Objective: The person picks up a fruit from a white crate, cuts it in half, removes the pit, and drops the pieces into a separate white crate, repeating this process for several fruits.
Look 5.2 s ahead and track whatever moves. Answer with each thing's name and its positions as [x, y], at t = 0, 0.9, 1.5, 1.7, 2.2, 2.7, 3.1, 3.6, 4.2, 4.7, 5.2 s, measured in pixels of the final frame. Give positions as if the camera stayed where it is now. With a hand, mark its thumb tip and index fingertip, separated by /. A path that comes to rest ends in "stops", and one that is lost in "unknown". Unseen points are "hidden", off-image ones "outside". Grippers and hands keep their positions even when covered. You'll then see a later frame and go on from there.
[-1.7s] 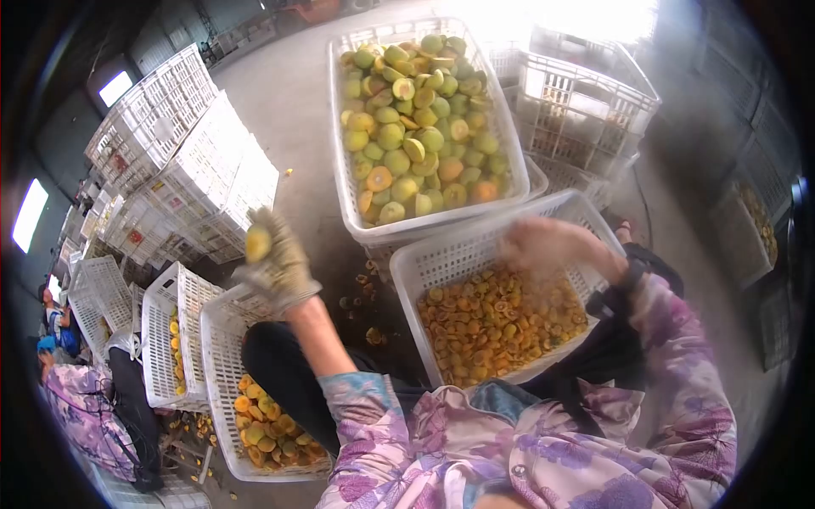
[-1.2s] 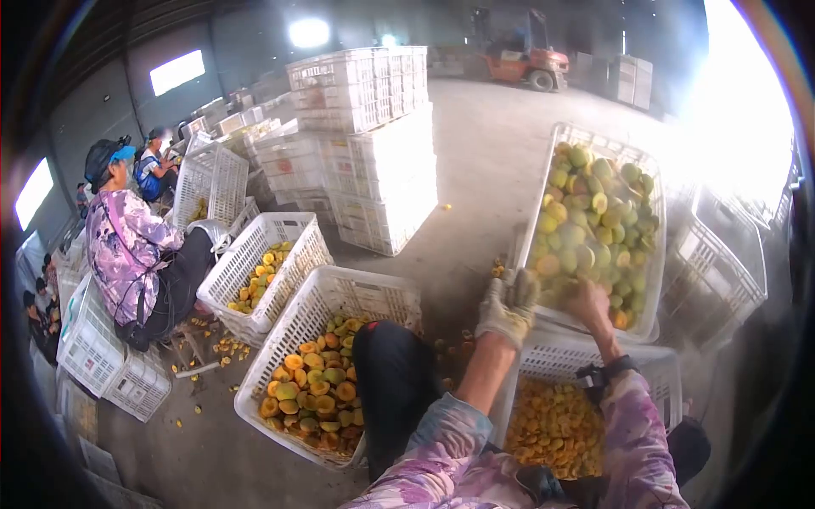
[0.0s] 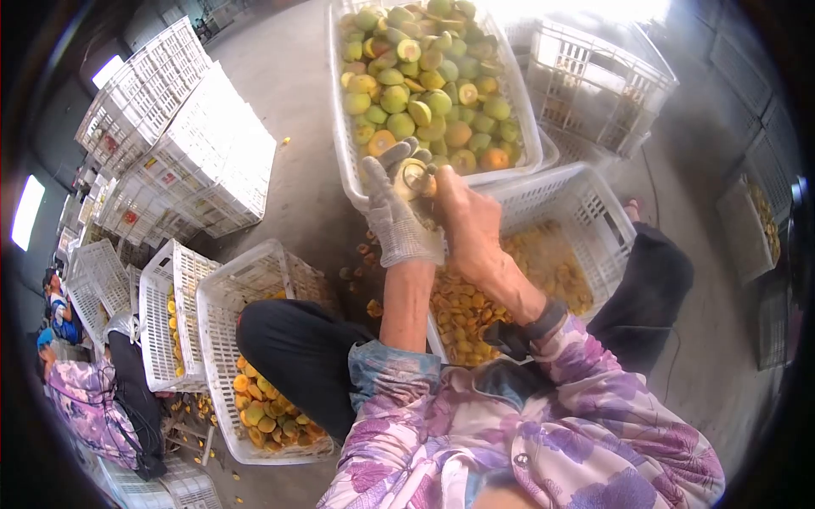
wooden-handled pitting knife: [428, 186] [456, 207] [484, 219] [488, 220] [503, 233] [502, 242] [542, 285] [535, 292] [530, 261] [501, 194] [500, 201]
pale-fleshed green fruit half: [410, 179] [443, 200] [470, 214] [476, 213] [484, 221] [492, 229] [353, 196] hidden hidden hidden hidden
green fruit half with yellow flesh: [396, 179] [396, 179] [396, 179] [396, 179] [396, 179] [396, 179] [396, 179] [396, 179] [398, 167] [468, 182] [472, 202]
left hand: [367, 157]/[402, 150] [403, 166]/[447, 181] [429, 167]/[460, 192] [436, 172]/[472, 196] [480, 170]/[502, 210] [459, 154]/[490, 202] [338, 182]/[343, 172] [359, 163]/[352, 157] [396, 165]/[385, 164] [477, 191]/[475, 177] [478, 183]/[483, 173]
right hand: [449, 209]/[445, 183] [469, 241]/[468, 220] [500, 248]/[501, 230] [503, 251]/[497, 230] [512, 253]/[512, 234] [507, 281]/[512, 275] [536, 291]/[527, 276] [530, 302]/[533, 297] [539, 277]/[538, 270] [509, 218]/[501, 214] [507, 237]/[506, 227]

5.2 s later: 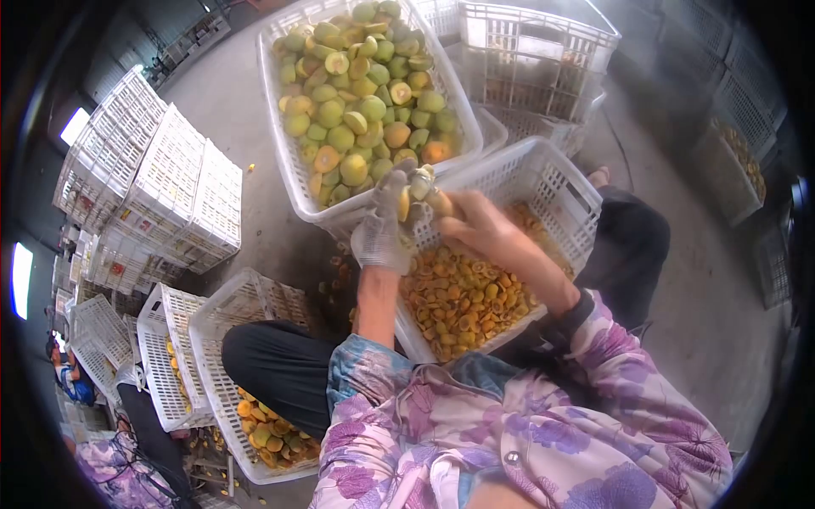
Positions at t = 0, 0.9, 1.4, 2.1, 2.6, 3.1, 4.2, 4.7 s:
wooden-handled pitting knife: [433, 196] [449, 201] [444, 201] [475, 200] [471, 202] [461, 195] [433, 214] [426, 213]
green fruit half with yellow flesh: [404, 202] [432, 213] [423, 210] [440, 207] [437, 184] [436, 187] [415, 204] [408, 203]
left hand: [407, 183]/[415, 171] [436, 186]/[440, 177] [387, 179]/[418, 180] [447, 199]/[453, 188] [411, 175]/[428, 161] [410, 170]/[430, 160] [374, 183]/[412, 184] [367, 177]/[413, 183]
right hand: [445, 230]/[445, 220] [452, 221]/[459, 204] [432, 229]/[442, 208] [467, 218]/[475, 198] [485, 227]/[486, 204] [479, 211]/[477, 203] [443, 233]/[445, 213] [447, 235]/[449, 218]

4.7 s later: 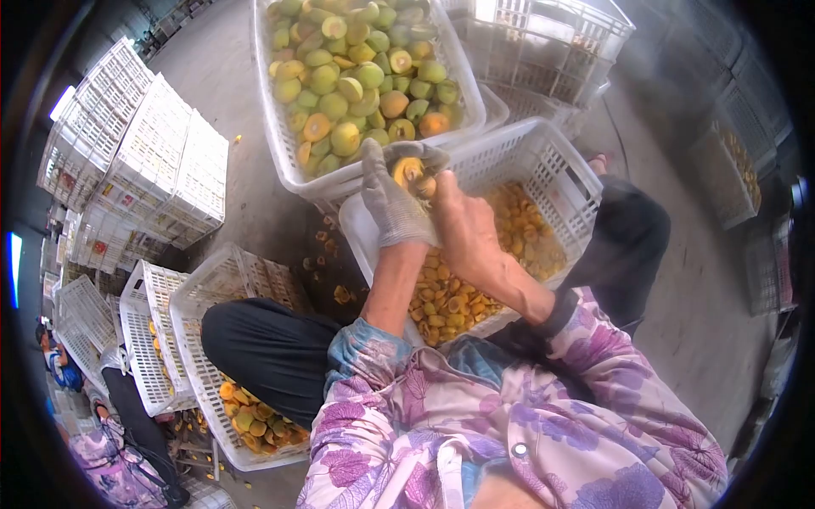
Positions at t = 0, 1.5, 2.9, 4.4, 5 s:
wooden-handled pitting knife: [424, 186] hidden [389, 181] [406, 161] [396, 167]
yellow-fleshed fruit half: hidden [358, 114] [337, 178] [374, 167] [371, 167]
left hand: [363, 142]/[414, 151] [254, 197]/[261, 177] [292, 155]/[325, 140] [329, 143]/[363, 131] [327, 143]/[366, 139]
right hand: [445, 211]/[449, 193] [330, 132]/[335, 123] [403, 212]/[399, 184] [434, 185]/[429, 168] [424, 183]/[421, 169]

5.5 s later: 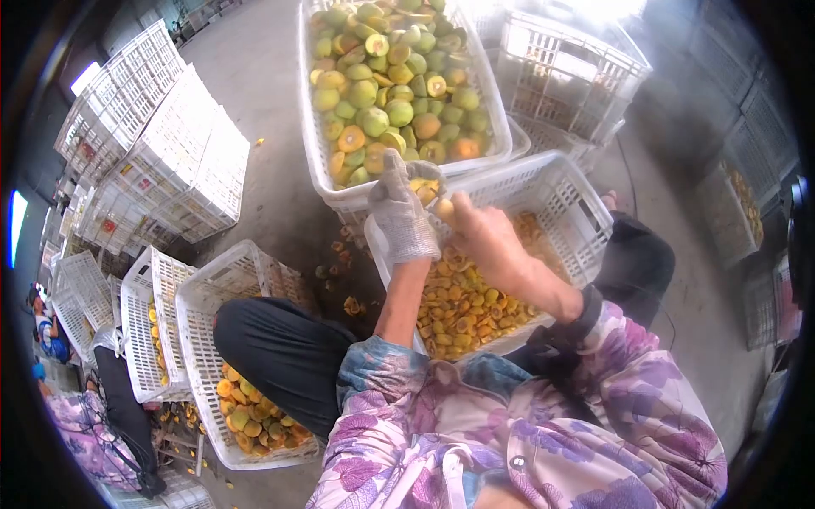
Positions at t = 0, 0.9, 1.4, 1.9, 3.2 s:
wooden-handled pitting knife: [443, 206] [483, 156] hidden hidden [451, 185]
yellow-fleshed fruit half: [423, 191] [154, 298] hidden hidden hidden
ripe orange fruit half: [465, 149] [465, 149] [436, 152] [442, 168] [433, 169]
left hand: [387, 149]/[424, 168] [161, 296]/[158, 239] [340, 179]/[351, 165] [411, 170]/[441, 165] [395, 158]/[421, 149]
right hand: [456, 243]/[451, 215] [494, 171]/[497, 171] [447, 148]/[452, 142] [440, 182]/[454, 160] [460, 204]/[463, 187]

